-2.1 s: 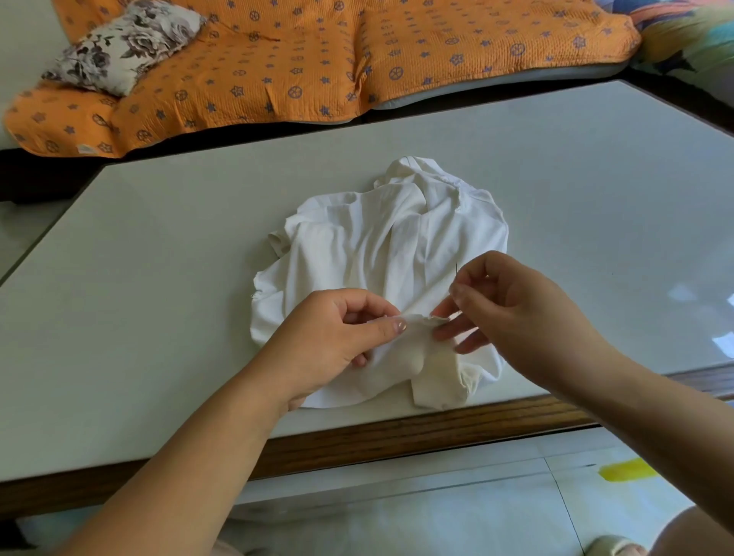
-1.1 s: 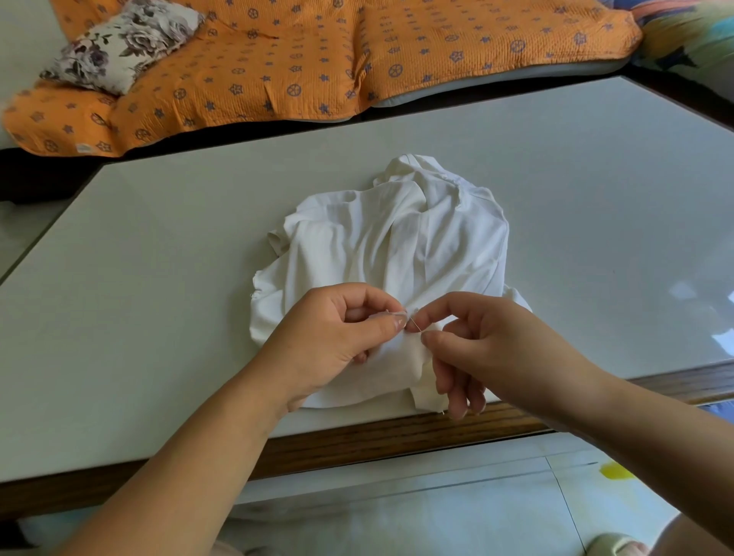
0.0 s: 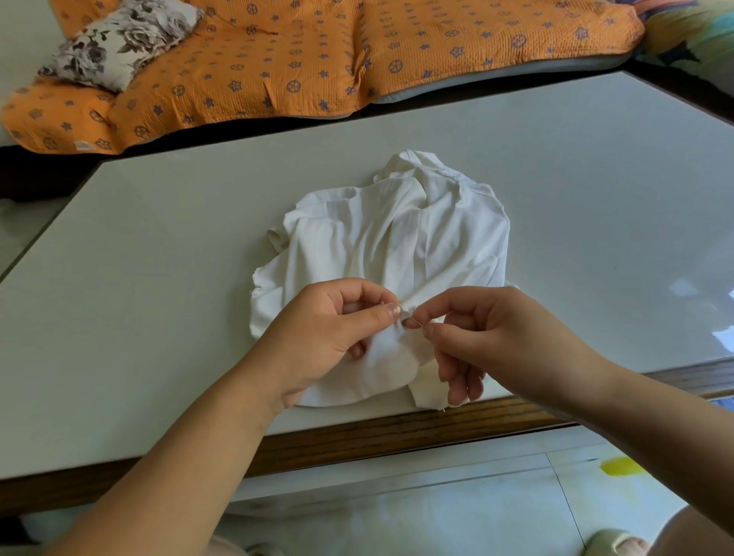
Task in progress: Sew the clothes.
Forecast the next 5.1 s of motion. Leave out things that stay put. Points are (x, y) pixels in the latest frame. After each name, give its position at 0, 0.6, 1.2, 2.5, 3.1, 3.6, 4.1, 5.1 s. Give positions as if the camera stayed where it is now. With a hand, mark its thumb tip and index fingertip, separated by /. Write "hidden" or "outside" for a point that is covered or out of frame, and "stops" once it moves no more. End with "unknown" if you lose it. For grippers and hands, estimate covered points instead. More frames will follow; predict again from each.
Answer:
sewing needle with thread: (409, 319) (408, 318) (414, 314) (412, 293) (461, 233) (498, 184) (475, 210) (413, 335)
left hand: (397, 310)/(402, 313) (397, 310)/(401, 312) (403, 313)/(408, 313) (409, 313)/(420, 305) (414, 326)/(421, 324) (412, 333)/(420, 332) (403, 328)/(410, 327) (397, 328)/(407, 326)
right hand: (432, 328)/(411, 329) (431, 330)/(407, 329) (434, 326)/(417, 325) (419, 304)/(416, 292) (462, 234)/(458, 244) (490, 191)/(491, 199) (477, 213)/(477, 220) (426, 342)/(411, 345)

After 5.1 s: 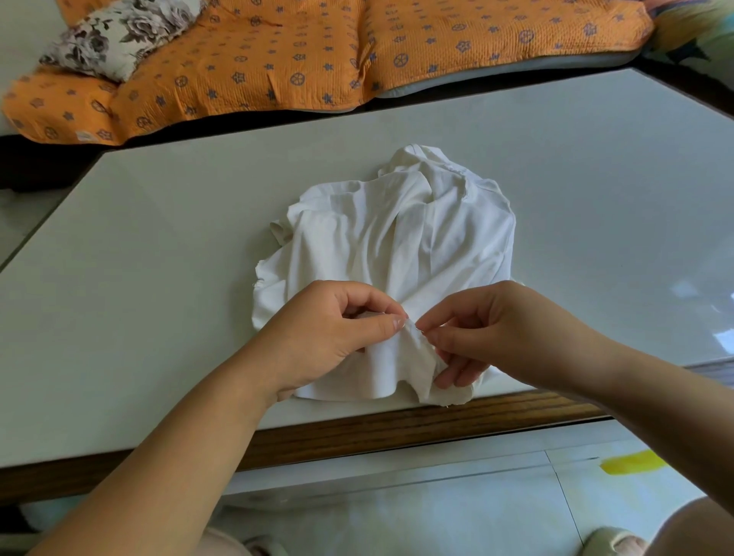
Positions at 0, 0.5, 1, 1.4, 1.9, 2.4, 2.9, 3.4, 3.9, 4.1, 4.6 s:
sewing needle with thread: (417, 329) (415, 327) (412, 320) (409, 314) (420, 302) (479, 240) (494, 227) (435, 295) (470, 267) (471, 267) (463, 267)
left hand: (401, 322)/(411, 320) (404, 325)/(414, 325) (409, 327)/(414, 325) (412, 325)/(416, 320) (413, 323)/(412, 321) (405, 320)/(405, 318) (398, 318)/(396, 319) (407, 321)/(411, 315) (387, 329)/(381, 330) (387, 324)/(381, 325) (438, 323)/(431, 293)
right hand: (431, 337)/(415, 340) (427, 334)/(414, 338) (421, 326)/(409, 331) (420, 320)/(412, 312) (432, 281)/(424, 289) (481, 243)/(475, 244) (503, 226)/(492, 231) (433, 304)/(433, 316) (470, 284)/(463, 294) (470, 286)/(466, 294) (461, 282)/(455, 290)

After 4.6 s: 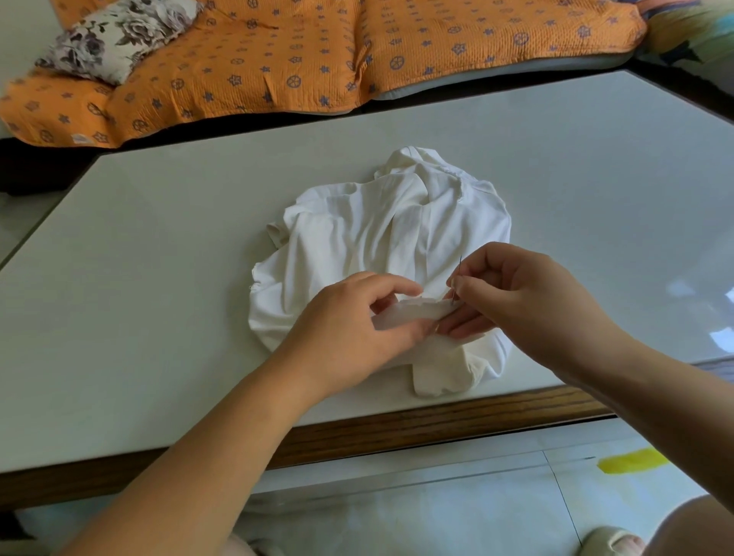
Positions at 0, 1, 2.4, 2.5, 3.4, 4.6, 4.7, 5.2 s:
sewing needle with thread: (459, 269) (458, 264) (424, 310) (425, 311) (422, 301) (447, 265) (463, 238) (503, 182)
left hand: (434, 325)/(427, 295) (423, 310)/(428, 310) (414, 305)/(419, 301) (416, 306)/(420, 299) (418, 313)/(432, 270) (420, 309)/(431, 309) (424, 311)/(434, 309) (424, 318)/(434, 315)
right hand: (457, 284)/(451, 291) (454, 277)/(449, 286) (442, 317)/(419, 319) (440, 317)/(420, 318) (436, 309)/(428, 314) (451, 263)/(447, 271) (466, 240)/(461, 246) (495, 194)/(493, 201)

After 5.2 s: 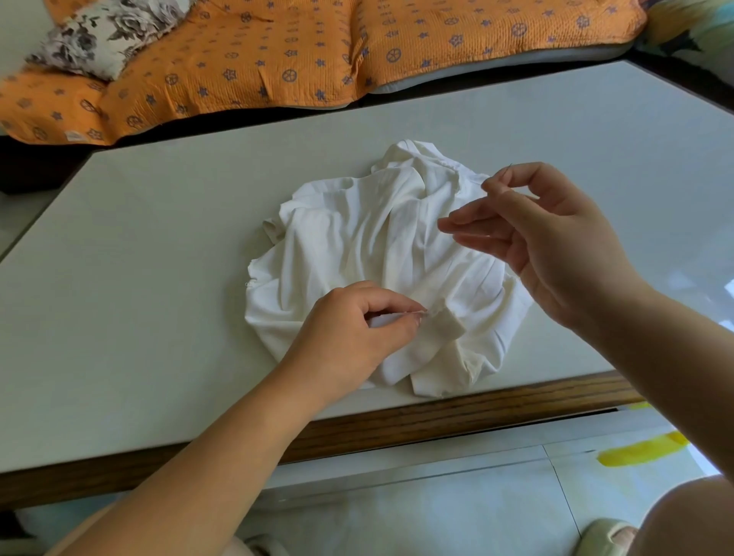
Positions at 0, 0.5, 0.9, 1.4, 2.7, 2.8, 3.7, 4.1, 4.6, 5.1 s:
sewing needle with thread: (501, 174) (494, 175) (443, 236) (426, 293) (485, 189) (439, 258) (419, 326) (417, 326) (412, 322) (405, 317)
left hand: (421, 313)/(432, 310) (421, 315)/(426, 311) (415, 310)/(418, 309) (388, 287)/(395, 287) (409, 323)/(421, 321) (409, 317)/(418, 314) (399, 316)/(405, 318) (399, 318)/(406, 319) (404, 321)/(411, 323) (402, 317)/(409, 314)
right hand: (493, 187)/(490, 193) (497, 183)/(496, 187) (450, 248)/(444, 253) (430, 305)/(431, 313) (483, 204)/(479, 211) (441, 255)/(439, 270) (435, 336)/(422, 340) (434, 340)/(422, 341) (423, 331)/(411, 336) (424, 327)/(418, 327)

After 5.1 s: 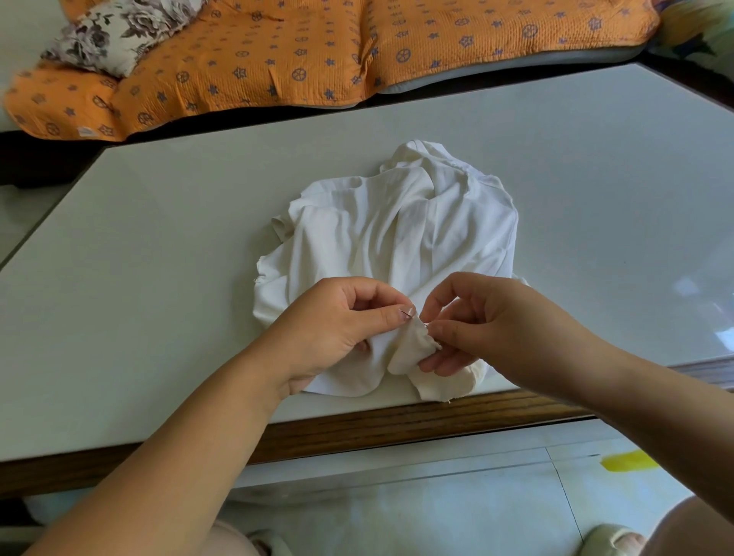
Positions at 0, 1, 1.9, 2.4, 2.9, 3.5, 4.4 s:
sewing needle with thread: (413, 315) (483, 221) (462, 225) (407, 303) (401, 309) (400, 308) (414, 295)
left hand: (410, 315)/(417, 313) (412, 316)/(418, 317) (401, 303)/(405, 307) (393, 305)/(406, 303) (393, 306)/(394, 301) (390, 305)/(392, 301) (409, 314)/(426, 303)
right hand: (431, 326)/(425, 326) (485, 226)/(479, 225) (470, 229)/(460, 230) (416, 314)/(410, 325) (415, 314)/(407, 324) (411, 312)/(410, 323) (414, 299)/(421, 294)

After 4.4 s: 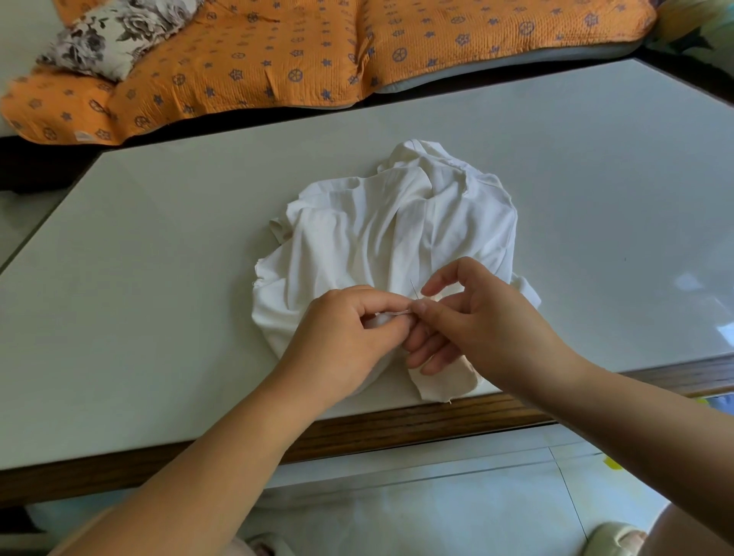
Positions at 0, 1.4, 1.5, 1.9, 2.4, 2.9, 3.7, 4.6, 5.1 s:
sewing needle with thread: (413, 296) (457, 234) (470, 215) (502, 165) (490, 169) (412, 301) (427, 297) (415, 313) (414, 312)
left hand: (409, 316)/(425, 304) (411, 311)/(422, 303) (412, 311)/(422, 301) (411, 318)/(421, 309) (412, 321)/(420, 315) (408, 304)/(414, 305) (405, 311)/(414, 307) (400, 308)/(409, 305) (402, 311)/(413, 311)
right hand: (414, 300)/(420, 295) (462, 226)/(454, 238) (471, 215)/(464, 223) (489, 183)/(485, 186) (487, 185)/(482, 187) (420, 299)/(420, 308) (436, 298)/(429, 304) (442, 324)/(420, 326) (439, 323)/(422, 325)

